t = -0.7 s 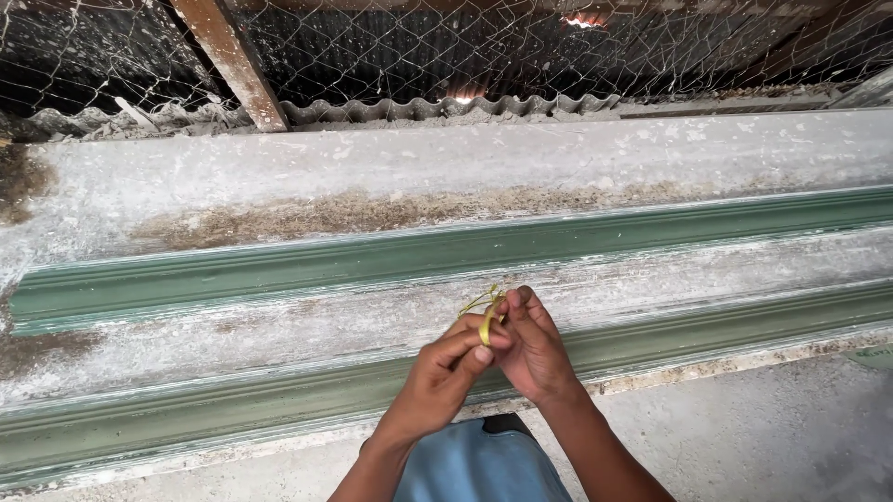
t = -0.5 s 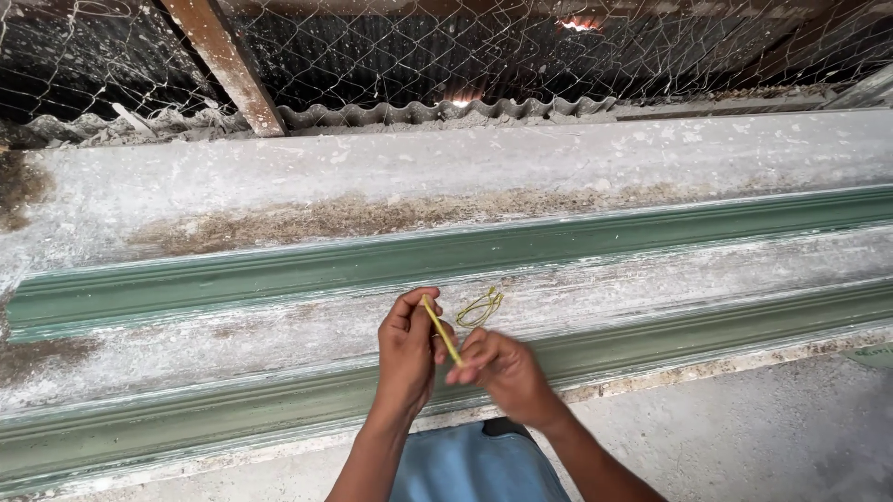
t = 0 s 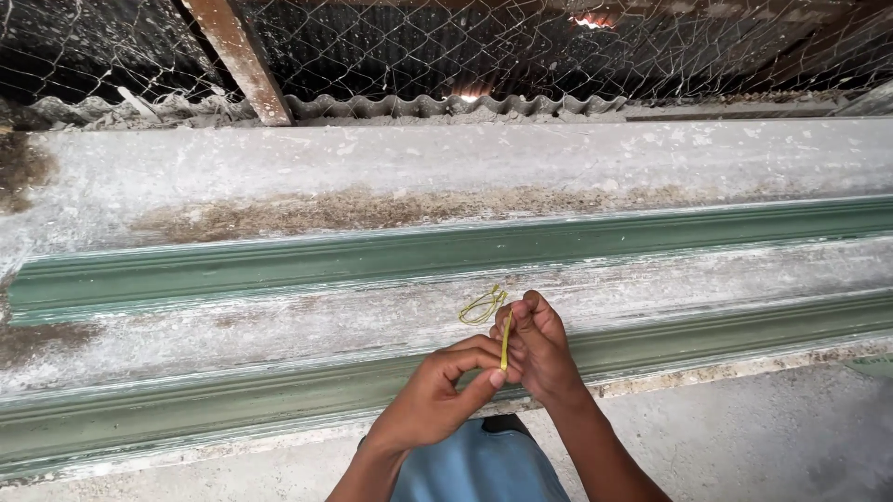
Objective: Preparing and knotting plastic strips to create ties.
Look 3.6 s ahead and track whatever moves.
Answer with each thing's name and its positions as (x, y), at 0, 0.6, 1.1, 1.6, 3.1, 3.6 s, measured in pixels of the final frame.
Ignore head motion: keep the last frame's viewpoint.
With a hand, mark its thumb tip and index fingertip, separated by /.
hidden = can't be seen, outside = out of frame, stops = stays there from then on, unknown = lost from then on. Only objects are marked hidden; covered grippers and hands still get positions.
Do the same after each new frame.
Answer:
yellow plastic strip: (505, 340) (467, 324) (481, 334) (511, 314) hidden hidden
bunch of knotted yellow plastic ties: (483, 305) (483, 305) (483, 305) (483, 305) (592, 228) (640, 172)
left hand: (503, 375)/(520, 380) (442, 318)/(450, 322) (468, 325)/(455, 334) (470, 316)/(463, 301) (570, 226)/(569, 202) (608, 175)/(607, 163)
right hand: (517, 312)/(522, 316) (509, 322)/(519, 327) (504, 314)/(511, 316) (502, 319)/(514, 309) (553, 259)/(552, 254) (583, 221)/(577, 228)

